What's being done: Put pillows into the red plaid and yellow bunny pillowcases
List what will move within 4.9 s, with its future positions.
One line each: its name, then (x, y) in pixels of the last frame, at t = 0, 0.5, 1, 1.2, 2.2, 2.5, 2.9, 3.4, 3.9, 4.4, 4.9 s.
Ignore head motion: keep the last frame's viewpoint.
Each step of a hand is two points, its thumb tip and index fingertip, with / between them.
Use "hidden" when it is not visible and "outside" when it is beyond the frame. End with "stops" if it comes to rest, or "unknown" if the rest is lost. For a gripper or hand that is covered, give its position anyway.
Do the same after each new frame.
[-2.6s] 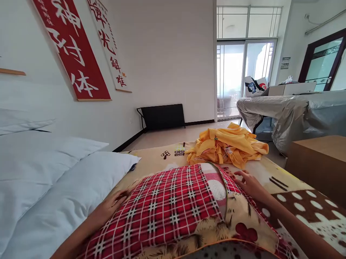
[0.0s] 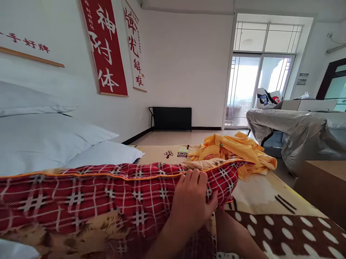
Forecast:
pillow in red plaid pillowcase: (119, 209) (126, 206) (131, 207) (131, 208) (133, 206) (133, 205) (133, 206) stops
left hand: (211, 191)/(207, 187) (201, 189)/(200, 191) (201, 189)/(201, 196) (200, 190)/(201, 197) (202, 189)/(201, 198) (201, 191)/(201, 199) (202, 191)/(202, 199) (203, 194)/(202, 201) (204, 194)/(215, 192) (202, 196)/(208, 203) (203, 194)/(208, 200)

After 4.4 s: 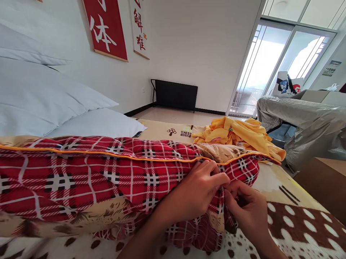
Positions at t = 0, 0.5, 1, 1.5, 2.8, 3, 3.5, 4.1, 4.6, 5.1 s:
pillow in red plaid pillowcase: (132, 187) (131, 187) (130, 186) (131, 187) (141, 172) (141, 171) (141, 171) (144, 166) (151, 162) (159, 164)
left hand: (218, 184)/(224, 192) (220, 182)/(225, 189) (219, 180)/(229, 184) (214, 184)/(223, 187) (199, 158)/(200, 157) (214, 179)/(203, 188) (212, 176)/(207, 188) (199, 156)/(194, 170) (212, 172)/(200, 183) (210, 166)/(194, 184)
right hand: (224, 191)/(227, 202) (225, 190)/(226, 201) (224, 191)/(226, 202) (224, 189)/(226, 201) (211, 191)/(212, 201) (213, 191)/(214, 201) (215, 189)/(214, 198) (210, 191)/(211, 200) (209, 187)/(211, 196) (213, 195)/(217, 206)

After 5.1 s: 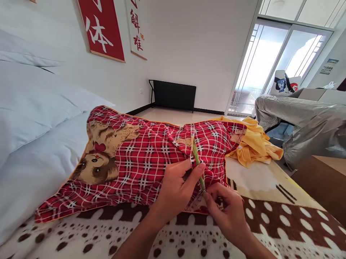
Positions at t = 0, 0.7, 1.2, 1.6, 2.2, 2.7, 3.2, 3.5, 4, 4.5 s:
pillow in red plaid pillowcase: (151, 164) (159, 168) (160, 168) (160, 169) (161, 169) (159, 171) (161, 169) stops
left hand: (202, 165)/(185, 183) (201, 177)/(199, 180) (203, 173)/(203, 178) (202, 171)/(206, 179) (201, 179)/(209, 182) (201, 172)/(203, 179) (199, 169)/(204, 172) (202, 182)/(209, 167) (204, 182)/(209, 176) (201, 182)/(209, 175)
right hand: (206, 194)/(210, 206) (200, 192)/(205, 201) (205, 188)/(205, 198) (206, 184)/(206, 192) (206, 181)/(204, 182) (205, 182)/(202, 186) (202, 185)/(201, 192) (208, 179)/(206, 182) (213, 177)/(209, 179) (212, 176)/(209, 178)

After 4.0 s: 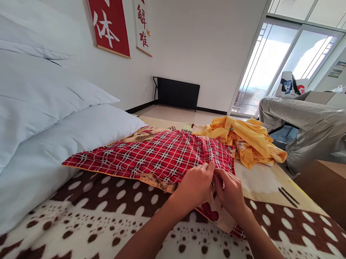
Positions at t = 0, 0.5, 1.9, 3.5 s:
left hand: (208, 180)/(213, 175) (205, 180)/(212, 173) (203, 166)/(208, 166) (220, 217)/(224, 218)
right hand: (217, 176)/(213, 178) (216, 175)/(213, 177) (204, 185)/(204, 193) (208, 175)/(219, 182)

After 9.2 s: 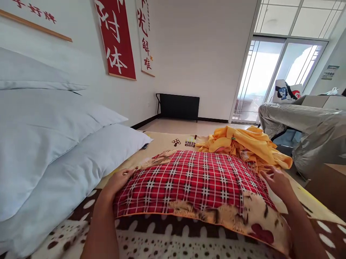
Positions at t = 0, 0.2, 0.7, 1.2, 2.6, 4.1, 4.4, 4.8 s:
pillow in red plaid pillowcase: (195, 187) (194, 188) (194, 189) (195, 189) (200, 235) (203, 204) (200, 207) (199, 207)
left hand: (137, 169)/(132, 175) (137, 170)/(131, 177) (131, 170)/(129, 177) (128, 170)/(128, 175) (107, 204)/(105, 201) (201, 176)/(196, 176) (193, 170)/(188, 176) (166, 171)/(166, 176)
right hand: (259, 171)/(264, 173) (237, 191)/(250, 203) (246, 201)/(257, 207) (215, 188)/(217, 170) (287, 221)/(279, 218) (197, 176)/(201, 175) (202, 172)/(206, 174) (212, 168)/(216, 173)

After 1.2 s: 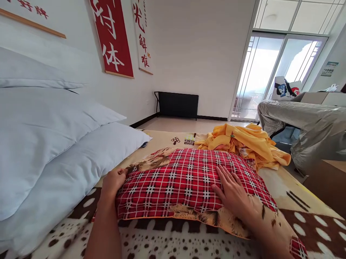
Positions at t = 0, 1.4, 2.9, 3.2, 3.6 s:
pillow in red plaid pillowcase: (194, 187) (199, 232) (202, 201) (199, 204) (197, 204)
left hand: (126, 169)/(126, 174) (105, 203)/(103, 199) (200, 174)/(195, 174) (192, 168)/(187, 174) (165, 169)/(165, 175)
right hand: (214, 185)/(216, 167) (284, 217)/(276, 213) (196, 174)/(199, 173) (200, 170)/(205, 172) (210, 166)/(215, 171)

